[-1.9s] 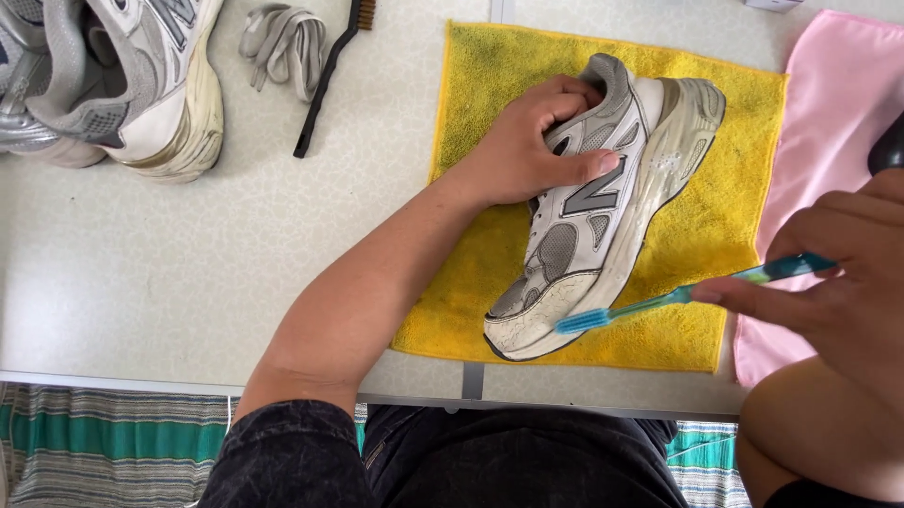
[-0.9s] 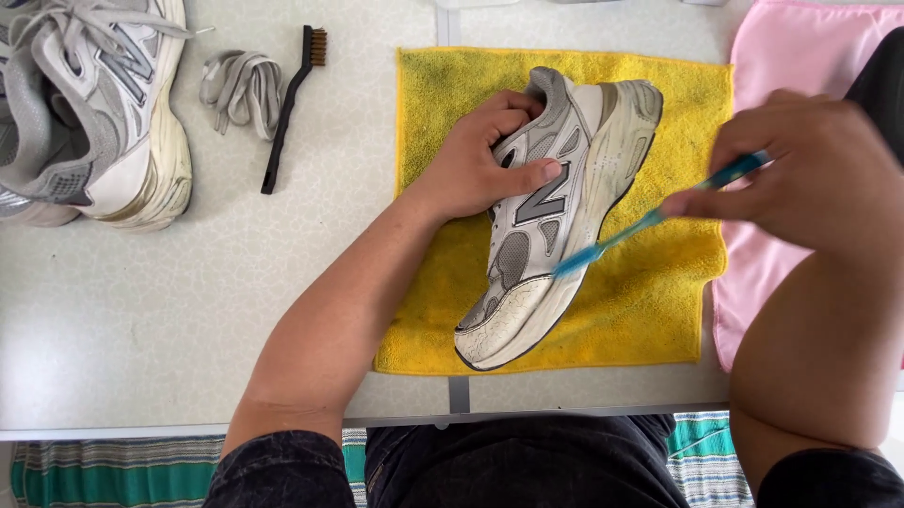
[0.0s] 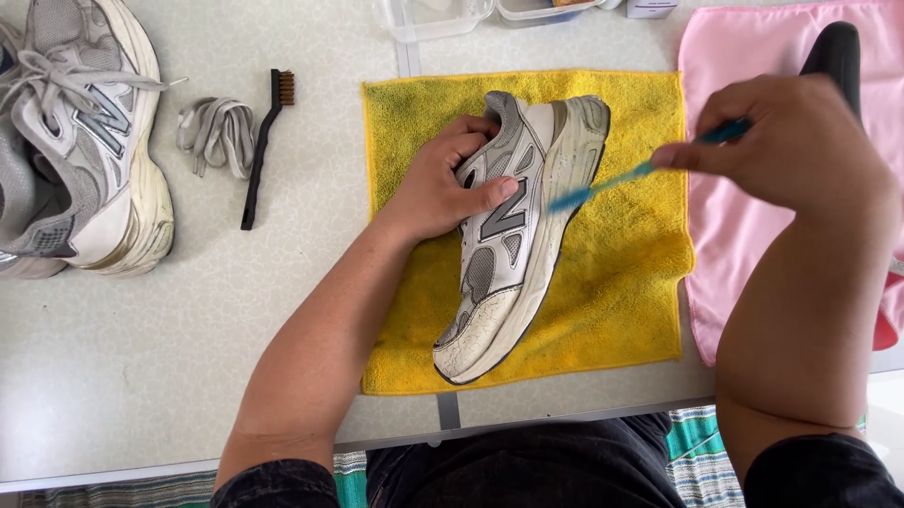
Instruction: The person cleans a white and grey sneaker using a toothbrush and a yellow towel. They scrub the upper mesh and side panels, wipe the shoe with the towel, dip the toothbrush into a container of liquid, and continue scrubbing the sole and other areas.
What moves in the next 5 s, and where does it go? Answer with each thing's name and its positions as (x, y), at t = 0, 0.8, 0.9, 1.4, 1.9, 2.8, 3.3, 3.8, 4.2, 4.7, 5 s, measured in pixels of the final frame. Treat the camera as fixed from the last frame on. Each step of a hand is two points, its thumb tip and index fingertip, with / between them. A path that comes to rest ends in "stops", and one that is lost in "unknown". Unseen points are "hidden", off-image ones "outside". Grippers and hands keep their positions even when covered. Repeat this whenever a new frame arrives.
teal toothbrush: (650, 168) (658, 136) (666, 112) (640, 190) (649, 152) (627, 219) (595, 263) (574, 293) (582, 273) (589, 274) (609, 258)
left hand: (514, 185)/(501, 177) (511, 185)/(496, 174) (512, 184)/(502, 169) (513, 185)/(501, 171) (512, 184)/(504, 168) (513, 185)/(512, 154) stops
right hand: (657, 159)/(698, 154) (666, 124)/(710, 131) (680, 98)/(729, 117) (644, 176)/(735, 196) (661, 139)/(710, 146) (637, 215)/(687, 224) (607, 256)/(658, 249) (586, 293)/(629, 249) (590, 272)/(623, 227) (601, 272)/(636, 229) (622, 257)/(662, 223)

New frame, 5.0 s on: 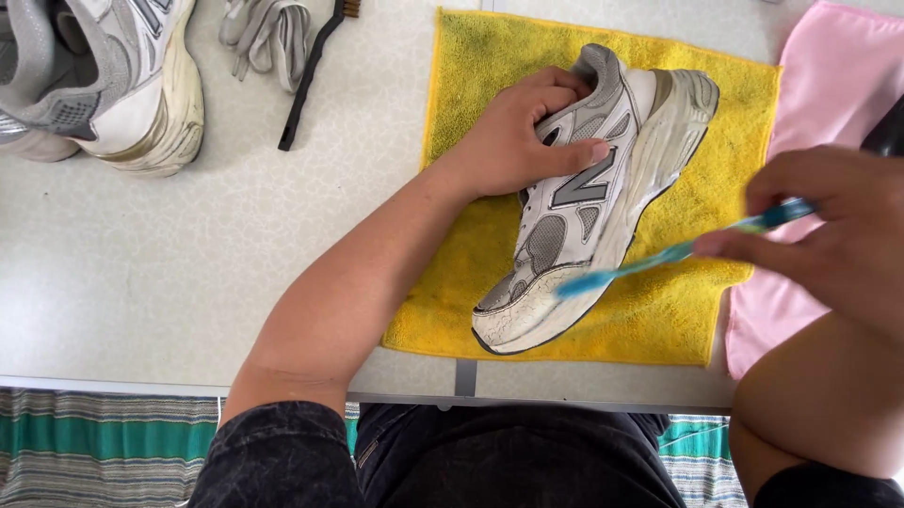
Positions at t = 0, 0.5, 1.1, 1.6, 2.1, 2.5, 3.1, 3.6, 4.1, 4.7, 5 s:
teal toothbrush: (681, 250) (723, 231) (704, 227) (689, 228) (752, 169) (745, 175) (733, 176) (665, 235) (656, 267) (603, 298) (733, 240)
left hand: (601, 151)/(595, 123) (602, 151)/(592, 126) (602, 148)/(594, 120) (600, 149)/(577, 141) (599, 148)/(581, 139) (600, 148)/(579, 138) (600, 150)/(591, 120) (601, 147)/(588, 135) (608, 151)/(598, 126) (608, 151)/(597, 125) (612, 153)/(603, 130)
right hand: (699, 251)/(751, 222) (732, 231)/(792, 215) (718, 224)/(787, 203) (712, 231)/(755, 199) (773, 160)/(838, 164) (763, 175)/(815, 164) (747, 175)/(798, 169) (686, 233)/(740, 216) (672, 269)/(718, 237) (624, 299)/(671, 268) (747, 235)/(805, 211)

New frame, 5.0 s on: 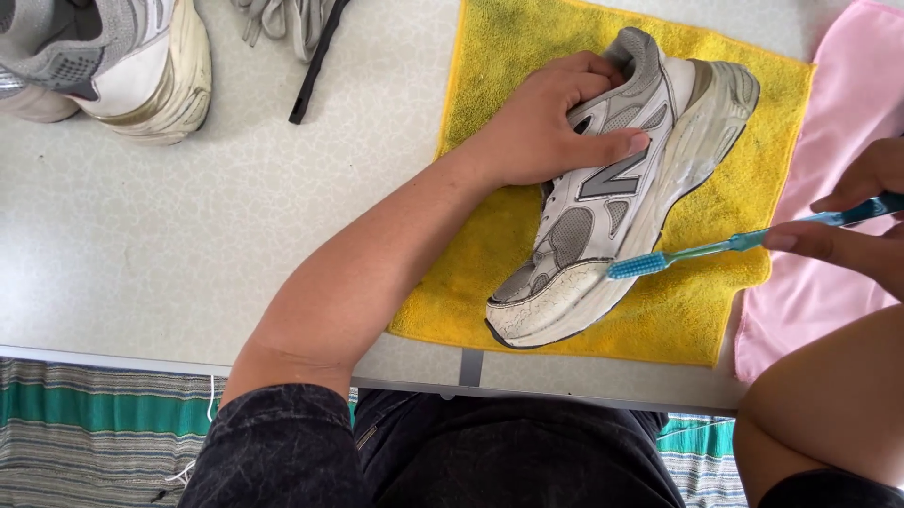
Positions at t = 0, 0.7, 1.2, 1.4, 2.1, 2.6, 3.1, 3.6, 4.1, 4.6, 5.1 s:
teal toothbrush: (753, 238) (619, 315) (669, 289) (683, 277) (732, 251) (720, 246) (700, 254) (709, 263) (692, 285) (717, 251) (701, 269)
left hand: (642, 140)/(631, 116) (640, 140)/(628, 107) (641, 139)/(625, 119) (643, 142)/(625, 120) (641, 144)/(608, 135) (640, 147)/(612, 132) (638, 148)/(613, 132) (636, 143)/(618, 123) stops
right hand: (770, 235)/(831, 212) (630, 316)/(695, 287) (685, 295)/(732, 253) (699, 280)/(744, 241) (743, 253)/(796, 244) (739, 247)/(759, 238) (720, 259)/(741, 248) (736, 272)/(751, 248) (721, 289)/(733, 269) (739, 258)/(741, 239) (726, 245)/(744, 233)

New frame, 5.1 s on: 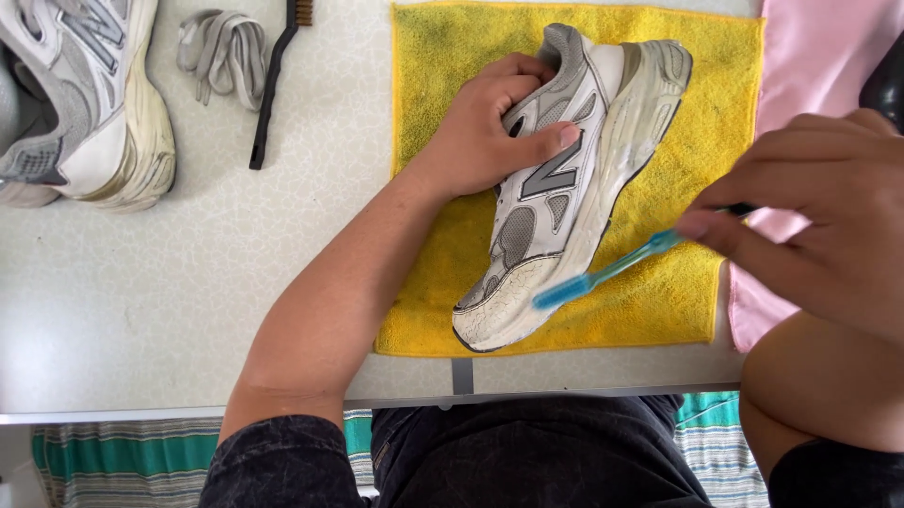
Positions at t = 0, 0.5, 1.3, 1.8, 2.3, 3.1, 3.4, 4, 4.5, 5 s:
teal toothbrush: (654, 247) (591, 279) (692, 194) (693, 213) (682, 229) (586, 311) (648, 302) (647, 321) (657, 310) (608, 341)
left hand: (574, 131)/(562, 113) (575, 134)/(553, 125) (574, 136)/(548, 133) (575, 137)/(545, 131) (576, 134)/(551, 127) (568, 136)/(558, 111) stops
right hand: (671, 220)/(691, 205) (600, 269)/(649, 266) (700, 182)/(758, 148) (699, 203)/(760, 158) (690, 224)/(740, 176) (581, 299)/(639, 245) (659, 306)/(706, 241) (655, 324)/(717, 259) (666, 311)/(719, 243) (609, 339)/(668, 272)

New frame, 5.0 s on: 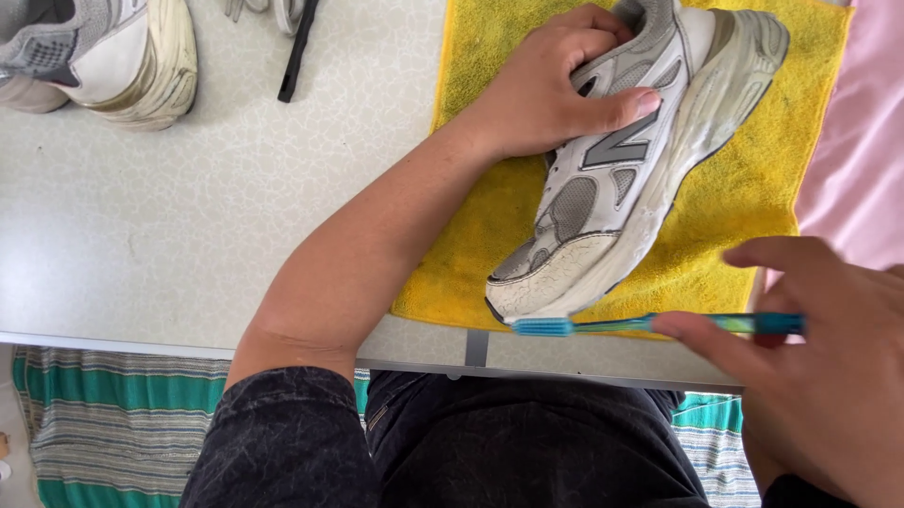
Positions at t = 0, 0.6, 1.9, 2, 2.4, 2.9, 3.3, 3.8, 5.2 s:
teal toothbrush: (657, 323) (735, 288) (689, 224) (733, 191) (817, 89) outside outside outside (832, 44)
left hand: (653, 100)/(637, 71) (651, 99)/(636, 68) (656, 95)/(628, 86) (658, 96)/(625, 89) (655, 91)/(643, 65) (646, 97)/(617, 92) (645, 100)/(635, 76) (646, 99)/(636, 68) (653, 68)/(639, 71)
right hand: (659, 321)/(736, 258) (747, 282)/(805, 218) (699, 213)/(734, 164) (743, 171)/(813, 191) (859, 80)/outside outside outside outside outside

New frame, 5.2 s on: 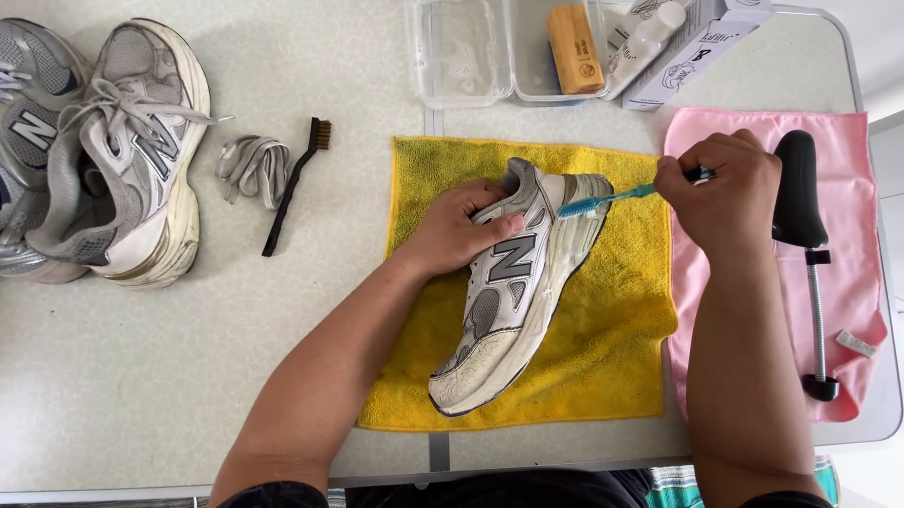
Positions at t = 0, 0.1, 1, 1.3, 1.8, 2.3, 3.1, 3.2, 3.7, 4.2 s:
teal toothbrush: (641, 192) (616, 232) (646, 201) (650, 185) (607, 254) (659, 217) (660, 194) (649, 203) (612, 245) (656, 186)
left hand: (521, 221)/(520, 219) (522, 221)/(517, 218) (522, 224)/(518, 216) (520, 224)/(515, 217) (520, 224)/(515, 220) (523, 222)/(514, 225) (523, 221)/(509, 229) (522, 221)/(509, 229) (523, 221)/(506, 232) (522, 223)/(513, 227)
right hand: (675, 158)/(681, 181) (630, 188)/(642, 205) (692, 156)/(705, 191) (697, 146)/(713, 182) (630, 203)/(653, 230) (708, 174)/(718, 207) (712, 155)/(729, 190) (692, 167)/(709, 194) (640, 194)/(658, 223) (709, 152)/(733, 195)

